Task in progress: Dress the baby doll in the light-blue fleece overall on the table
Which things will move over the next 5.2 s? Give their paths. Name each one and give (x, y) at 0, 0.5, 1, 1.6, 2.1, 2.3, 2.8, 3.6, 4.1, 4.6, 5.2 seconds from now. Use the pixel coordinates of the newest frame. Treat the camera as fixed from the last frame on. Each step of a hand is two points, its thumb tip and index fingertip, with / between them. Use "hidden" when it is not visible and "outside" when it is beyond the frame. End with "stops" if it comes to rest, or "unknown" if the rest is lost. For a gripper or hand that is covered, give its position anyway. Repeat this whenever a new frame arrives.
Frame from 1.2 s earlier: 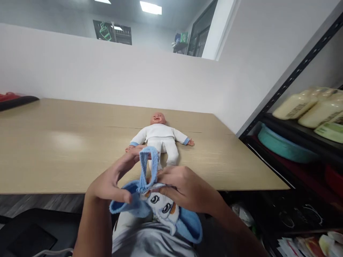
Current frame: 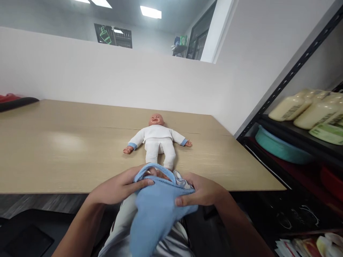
light-blue fleece overall: (160, 204) (166, 205) (169, 198) (157, 206) (157, 204) (157, 198) (155, 181) (150, 171) (153, 159) (151, 153) (163, 150)
baby doll in white clothes: (159, 138) (159, 138) (159, 138) (159, 138) (159, 138) (159, 138) (159, 138) (159, 136) (159, 133) (162, 131) (162, 128)
left hand: (155, 181)/(162, 176) (160, 175)/(164, 172) (153, 198)/(161, 186) (151, 196)/(152, 194) (143, 192)/(151, 185) (146, 185)/(150, 179) (150, 169)/(148, 159) (143, 160)/(144, 156) (140, 154)/(146, 148) (145, 148)/(151, 142) (164, 149)/(165, 140)
right hand: (173, 206)/(165, 192) (177, 229)/(154, 205) (169, 186)/(160, 186) (158, 197)/(156, 173) (163, 194)/(158, 174) (163, 188)/(159, 170) (162, 175)/(156, 160) (157, 168)/(150, 156) (150, 155)/(152, 147) unknown

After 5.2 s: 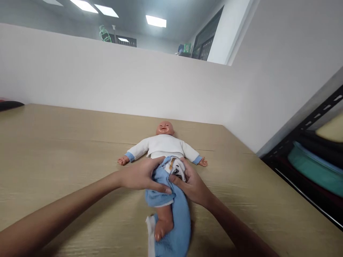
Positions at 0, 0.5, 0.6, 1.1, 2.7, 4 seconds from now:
light-blue fleece overall: (168, 191) (170, 191) (171, 196) (166, 194) (167, 186) (180, 214)
left hand: (169, 194)/(170, 171) (161, 177)/(165, 163) (160, 176)/(165, 166) (163, 177)/(161, 169) (167, 182)/(167, 177) (177, 211)/(186, 195)
right hand: (169, 177)/(170, 165) (178, 205)/(168, 185) (174, 194)/(166, 176) (180, 201)/(179, 199) (173, 193)/(170, 175) (192, 216)/(196, 204)

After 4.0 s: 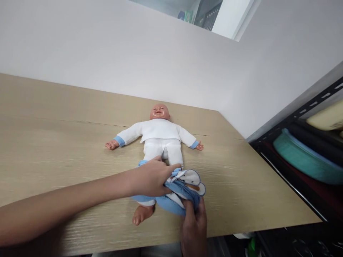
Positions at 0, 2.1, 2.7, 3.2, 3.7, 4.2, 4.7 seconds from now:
light-blue fleece overall: (174, 193) (179, 188) (178, 174) (173, 165) (174, 169) (162, 162) (161, 162)
left hand: (172, 191)/(180, 176) (185, 191)/(193, 162) (175, 176)/(182, 152) (175, 163)/(178, 158) (177, 181)/(176, 161) (149, 157)/(153, 151) (151, 154)/(152, 148)
right hand: (185, 194)/(189, 184) (187, 192)/(191, 186) (193, 172)/(195, 162) (187, 160)/(183, 153) unknown

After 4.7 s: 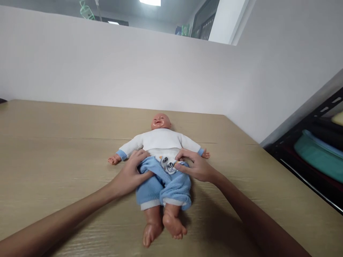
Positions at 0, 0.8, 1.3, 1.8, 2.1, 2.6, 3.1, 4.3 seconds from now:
light-blue fleece overall: (164, 178) (163, 164) (163, 157) (164, 160) (163, 160) (165, 160) (164, 161) (163, 162)
left hand: (153, 170)/(155, 163) (153, 152)/(149, 154) (155, 145)/(152, 149) (156, 160)/(152, 156) (184, 233)/(182, 220) (188, 234)/(190, 226) (177, 203)/(170, 197) (168, 205)/(169, 205)
right hand: (175, 165)/(177, 163) (176, 147)/(177, 146) (175, 142)/(177, 144) (178, 148)/(177, 146) (178, 148)/(177, 146) (178, 145)/(181, 149) (187, 152)/(189, 149) (196, 215)/(184, 192)

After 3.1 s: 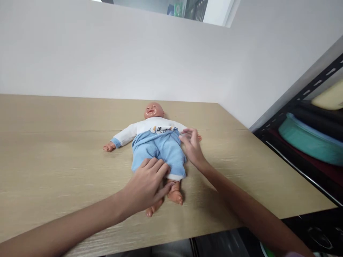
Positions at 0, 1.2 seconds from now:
left hand: (172, 181)/(167, 177) (164, 184)/(166, 183)
right hand: (181, 137)/(183, 135) (190, 190)/(178, 172)

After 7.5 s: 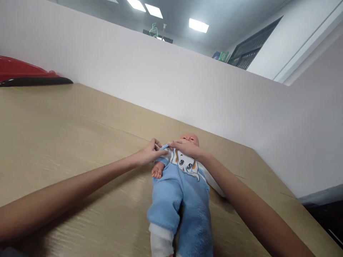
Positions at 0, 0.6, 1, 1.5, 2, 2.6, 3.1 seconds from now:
left hand: (169, 153)/(161, 149) (158, 168)/(163, 148) (148, 159)/(152, 153) (145, 157)/(146, 152) (158, 157)/(165, 150) (209, 175)/(208, 174) (211, 174)/(216, 175)
right hand: (170, 143)/(169, 152) (164, 144)/(165, 143) (177, 143)/(178, 143) (184, 149)/(186, 150) (211, 181)/(205, 175) (232, 197)/(233, 187) (210, 173)/(208, 158)

